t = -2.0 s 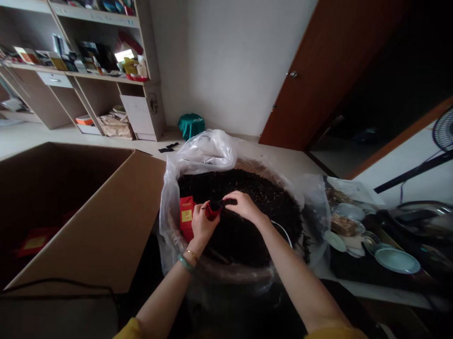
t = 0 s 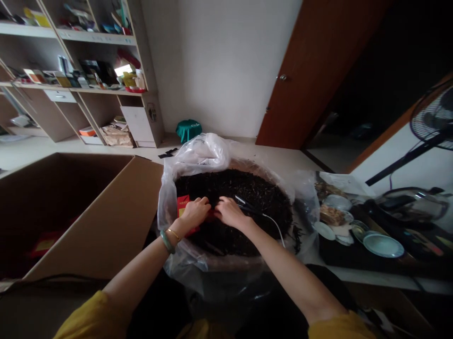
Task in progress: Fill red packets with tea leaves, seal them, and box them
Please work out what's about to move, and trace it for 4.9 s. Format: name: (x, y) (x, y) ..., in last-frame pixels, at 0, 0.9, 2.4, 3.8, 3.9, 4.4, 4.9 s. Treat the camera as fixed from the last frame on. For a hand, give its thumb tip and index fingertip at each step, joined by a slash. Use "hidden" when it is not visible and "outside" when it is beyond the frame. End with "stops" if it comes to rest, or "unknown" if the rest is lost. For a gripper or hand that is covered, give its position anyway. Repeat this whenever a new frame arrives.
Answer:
left hand: (207, 211)/(209, 213) (220, 220)/(215, 219) (220, 216)/(216, 212) (210, 203)/(209, 207) (212, 204)/(211, 207) (219, 211)/(217, 211) (218, 211)/(217, 211)
right hand: (214, 214)/(216, 214) (218, 215)/(218, 212) (213, 211)/(214, 209) (214, 205)/(215, 205) (214, 205)/(215, 206) (232, 202)/(232, 195) (240, 203)/(241, 196)

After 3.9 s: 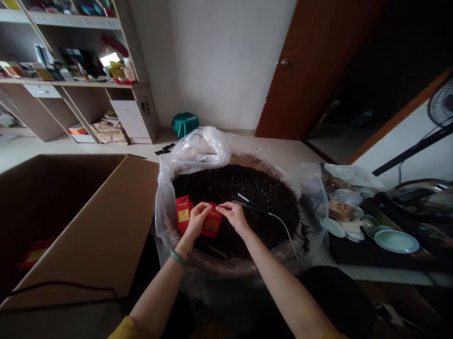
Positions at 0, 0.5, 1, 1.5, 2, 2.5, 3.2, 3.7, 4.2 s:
red tea packet with gold label: (212, 220) (214, 220) (213, 220) (213, 226) (213, 226) (213, 226) (211, 220) (211, 225) (228, 205)
black handheld heat sealer with white cord: (249, 203) (247, 201) (246, 198) (223, 207) (222, 207) (221, 208) (234, 200) (242, 208) (242, 208)
left hand: (213, 206)/(212, 208) (221, 213)/(219, 212) (220, 213)/(219, 212) (222, 217)/(221, 215) (222, 217)/(221, 215) (222, 217)/(220, 217) (215, 208)/(214, 207) (213, 206)/(209, 217) (194, 203)/(194, 197)
right hand: (216, 207)/(216, 207) (234, 201)/(234, 193) (243, 202)/(243, 193) (219, 215)/(215, 206) (220, 214)/(216, 206) (219, 214)/(216, 207) (232, 207)/(231, 196) (214, 210)/(216, 212) (242, 201)/(246, 195)

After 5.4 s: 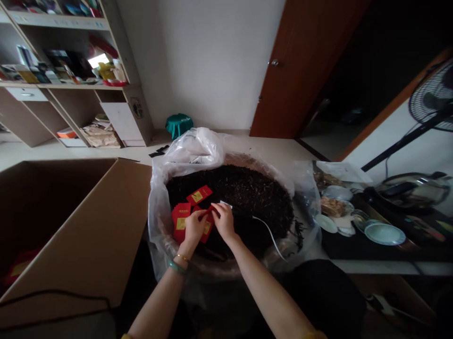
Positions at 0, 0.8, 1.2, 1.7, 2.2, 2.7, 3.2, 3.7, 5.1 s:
red tea packet with gold label: (206, 225) (211, 216) (215, 216) (218, 217) (218, 218) (218, 222) (211, 217) (213, 214) (214, 219)
left hand: (205, 215)/(207, 211) (207, 214)/(208, 210) (209, 216)/(211, 213) (210, 216)/(213, 216) (213, 224)/(218, 209) (214, 227)/(219, 212) (214, 219)/(212, 208) (214, 218)/(211, 206) (217, 224)/(215, 209)
right hand: (214, 210)/(210, 203) (212, 214)/(216, 217) (219, 216)/(220, 220) (217, 218)/(218, 221) (221, 213)/(215, 214) (224, 213)/(211, 221) (228, 235)/(227, 217) (231, 241)/(224, 228) (223, 215)/(214, 200)

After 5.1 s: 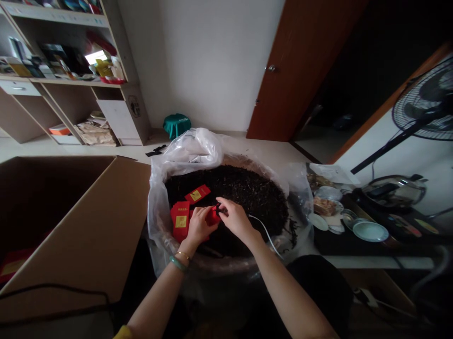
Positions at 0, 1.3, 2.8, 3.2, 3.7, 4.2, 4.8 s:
right hand: (222, 212)/(214, 198) (220, 210)/(216, 197) (220, 214)/(218, 215) (214, 221)/(213, 221) (213, 215)/(211, 218) (213, 218)/(212, 210) (214, 217)/(212, 214)

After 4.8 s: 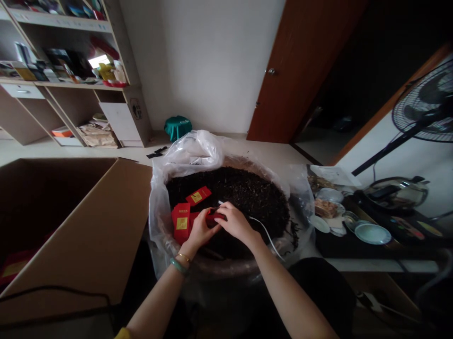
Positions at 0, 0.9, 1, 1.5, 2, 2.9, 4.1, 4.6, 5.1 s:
red tea packet with gold label: (214, 218) (214, 233) (215, 232) (218, 225) (223, 228) (223, 227) (211, 229) (210, 232) (211, 234)
black handheld heat sealer with white cord: (224, 203) (224, 203) (224, 203) (224, 203) (224, 203) (224, 203) (228, 205) (228, 207) (229, 213)
left hand: (219, 224)/(213, 210) (216, 216)/(215, 224) (216, 215)/(215, 223) (224, 231)/(221, 220) (223, 231)/(221, 224) (224, 226)/(220, 223) (221, 221)/(220, 219) (222, 224)/(220, 222) (223, 225)/(221, 223)
right hand: (215, 219)/(213, 216) (222, 213)/(221, 213) (222, 214)/(220, 212) (226, 224)/(219, 219) (231, 225)/(228, 225) (229, 221)/(226, 222) (230, 212)/(230, 205) (223, 216)/(221, 209) (221, 222)/(220, 212)

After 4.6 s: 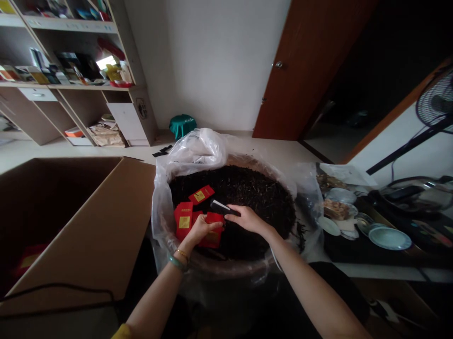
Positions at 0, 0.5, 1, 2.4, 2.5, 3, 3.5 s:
red tea packet with gold label: (212, 232) (212, 235) (213, 234) (211, 230) (213, 230) (220, 230) (227, 219)
black handheld heat sealer with white cord: (226, 209) (226, 216) (226, 216) (241, 208) stops
left hand: (224, 224)/(222, 222) (224, 225)/(223, 223) (225, 227)/(224, 221) (214, 211)/(215, 216) (215, 212)/(216, 218) (206, 202)/(206, 190) (211, 204)/(206, 192)
right hand: (225, 216)/(223, 209) (223, 222)/(222, 212) (224, 225)/(222, 210) (239, 210)/(238, 204) (227, 213)/(226, 207) (226, 217)/(224, 215) (237, 205)/(232, 203)

